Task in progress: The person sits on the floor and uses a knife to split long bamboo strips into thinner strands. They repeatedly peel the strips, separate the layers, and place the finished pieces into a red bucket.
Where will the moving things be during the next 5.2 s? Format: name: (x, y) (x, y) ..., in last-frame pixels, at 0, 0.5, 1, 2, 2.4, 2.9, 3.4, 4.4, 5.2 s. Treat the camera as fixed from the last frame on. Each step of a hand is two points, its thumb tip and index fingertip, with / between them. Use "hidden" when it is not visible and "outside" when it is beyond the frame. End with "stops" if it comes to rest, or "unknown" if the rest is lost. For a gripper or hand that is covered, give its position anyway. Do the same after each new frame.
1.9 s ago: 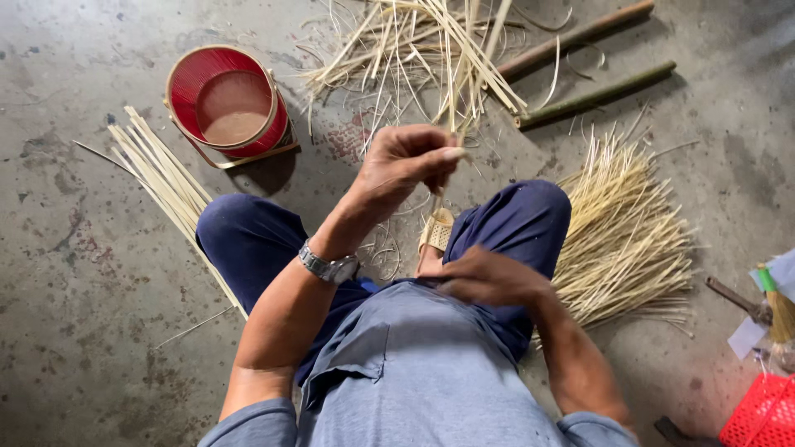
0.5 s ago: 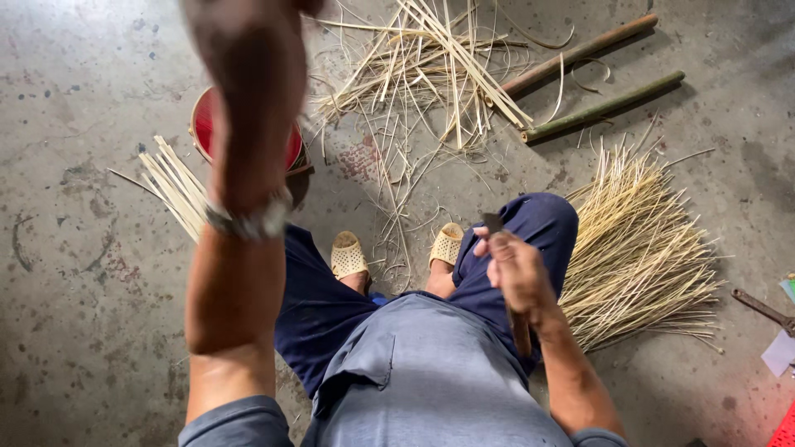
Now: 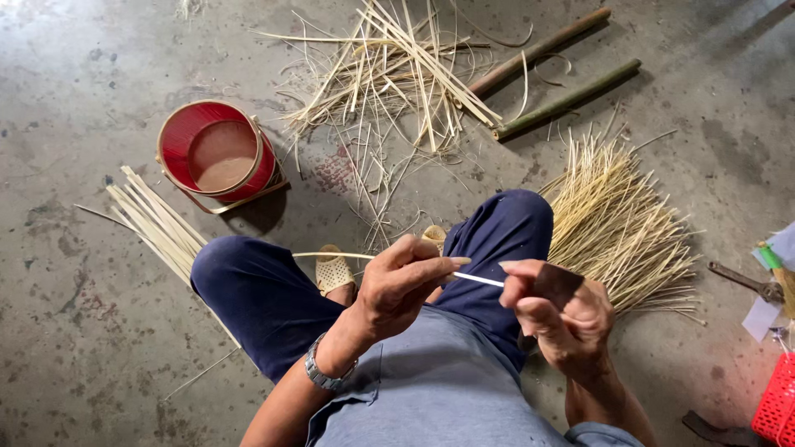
wooden-handled knife: (556, 286) (515, 292) (477, 325) (468, 327) (477, 342) (477, 343) (463, 333) (446, 305) (474, 308)
long thin bamboo strip: (385, 260) (391, 265) (387, 267) (379, 268) (372, 267) (375, 270) (376, 283) (395, 292) (418, 291)
left hand: (453, 278)/(464, 257) (452, 300)/(461, 280) (451, 325)/(451, 302) (447, 326)/(448, 302) (442, 331)/(441, 315) (443, 335)/(444, 318) (442, 334)/(441, 314) (432, 316)/(434, 284) (432, 303)/(432, 285)
right hand: (514, 296)/(506, 276) (495, 306)/(485, 286) (469, 332)/(462, 317) (473, 337)/(465, 314) (481, 342)/(465, 311) (483, 349)/(466, 316) (480, 345)/(469, 326) (468, 329)/(470, 314) (465, 322)/(465, 308)

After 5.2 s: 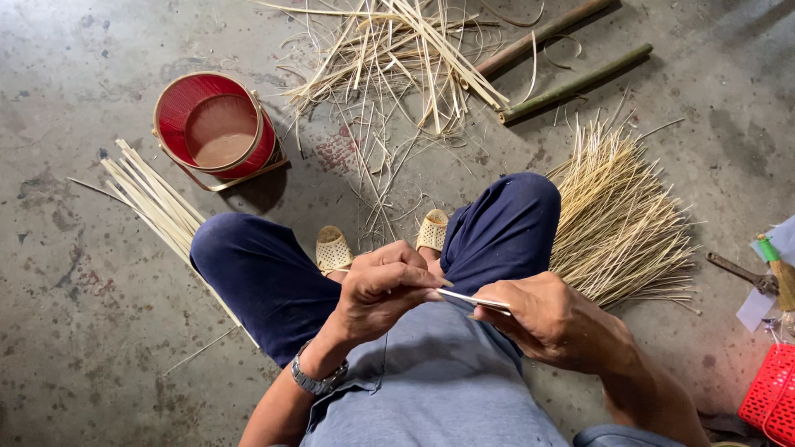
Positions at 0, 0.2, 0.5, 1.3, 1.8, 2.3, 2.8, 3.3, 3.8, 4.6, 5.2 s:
wooden-handled knife: (487, 307) (482, 305) (501, 303) (498, 302) (505, 299) (492, 302) (518, 300) (493, 300) (505, 295) (508, 291) (491, 296)
long thin bamboo strip: (429, 288) (447, 296) (458, 293) (498, 299) (536, 302) (549, 308) (558, 304) (576, 303) (583, 298) (594, 295) (599, 297)
left hand: (443, 301)/(445, 282) (456, 308)/(456, 291) (431, 299)/(433, 277) (436, 302)/(436, 284) (436, 310)/(439, 275) (463, 305)/(462, 286) (432, 298)/(427, 280) (465, 302)/(461, 284) (441, 300)/(439, 282) (426, 297)/(421, 280) (439, 307)/(440, 278)
right hand: (477, 320)/(477, 306) (467, 321)/(468, 309) (487, 313)/(484, 302) (486, 312)/(486, 305) (496, 308)/(494, 301) (478, 316)/(483, 307) (505, 310)/(497, 302) (482, 314)/(482, 305) (489, 308)/(486, 298) (495, 303)/(488, 294) (478, 308)/(476, 300)

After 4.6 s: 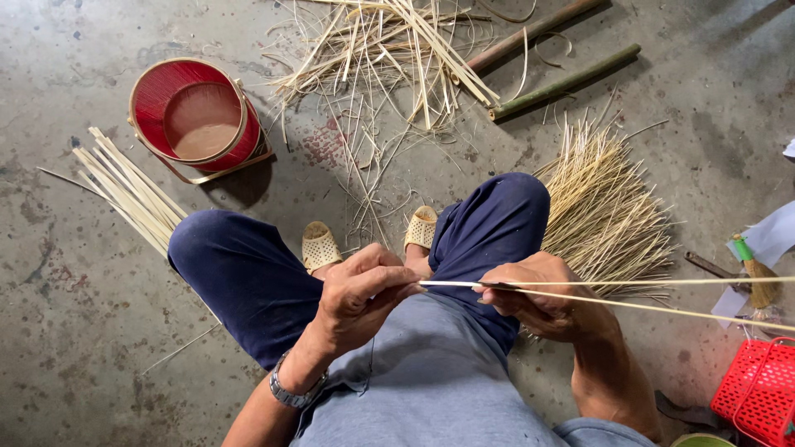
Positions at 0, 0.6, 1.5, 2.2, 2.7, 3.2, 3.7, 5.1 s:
wooden-handled knife: (503, 287) (486, 291) (492, 290) (477, 283) (442, 295) (421, 307) (486, 256) (615, 236)
long thin bamboo strip: (590, 292) (595, 294) (599, 293) (607, 274) (591, 228) (484, 178) (436, 176) hidden
left hand: (420, 291)/(415, 274) (434, 302)/(436, 273) (419, 296)/(423, 269) (421, 300)/(425, 280) (419, 257)/(446, 233) (468, 206)/(476, 207) (442, 144)/(447, 142) (385, 224)/(383, 232)
right hand: (490, 298)/(483, 289) (472, 303)/(471, 295) (476, 298)/(473, 293) (466, 301)/(460, 293) (445, 311)/(437, 303) (429, 320)/(422, 314) (460, 246)/(450, 246) (613, 209)/(596, 206)

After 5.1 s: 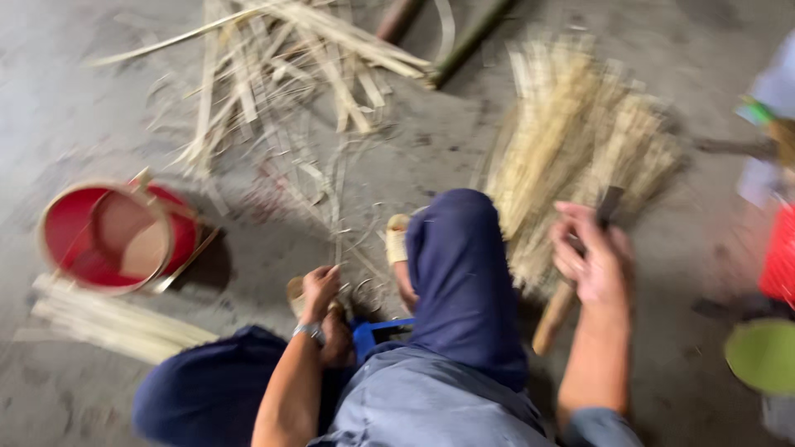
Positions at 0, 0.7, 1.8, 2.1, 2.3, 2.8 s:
wooden-handled knife: (586, 248) (386, 286) (340, 311) (337, 342) (366, 356) (482, 413)
long thin bamboo strip: hidden (323, 249) (172, 270) (112, 368) outside outside
left hand: (340, 259)/(343, 264) (340, 262)/(335, 270) (262, 293)/(263, 288) (18, 418)/(7, 401) outside (412, 431)/(415, 428)
right hand: (577, 215)/(556, 207) (358, 274)/(347, 278) (332, 342)/(331, 328) (340, 362)/(344, 350) (340, 361)/(338, 324) (444, 446)/(431, 415)

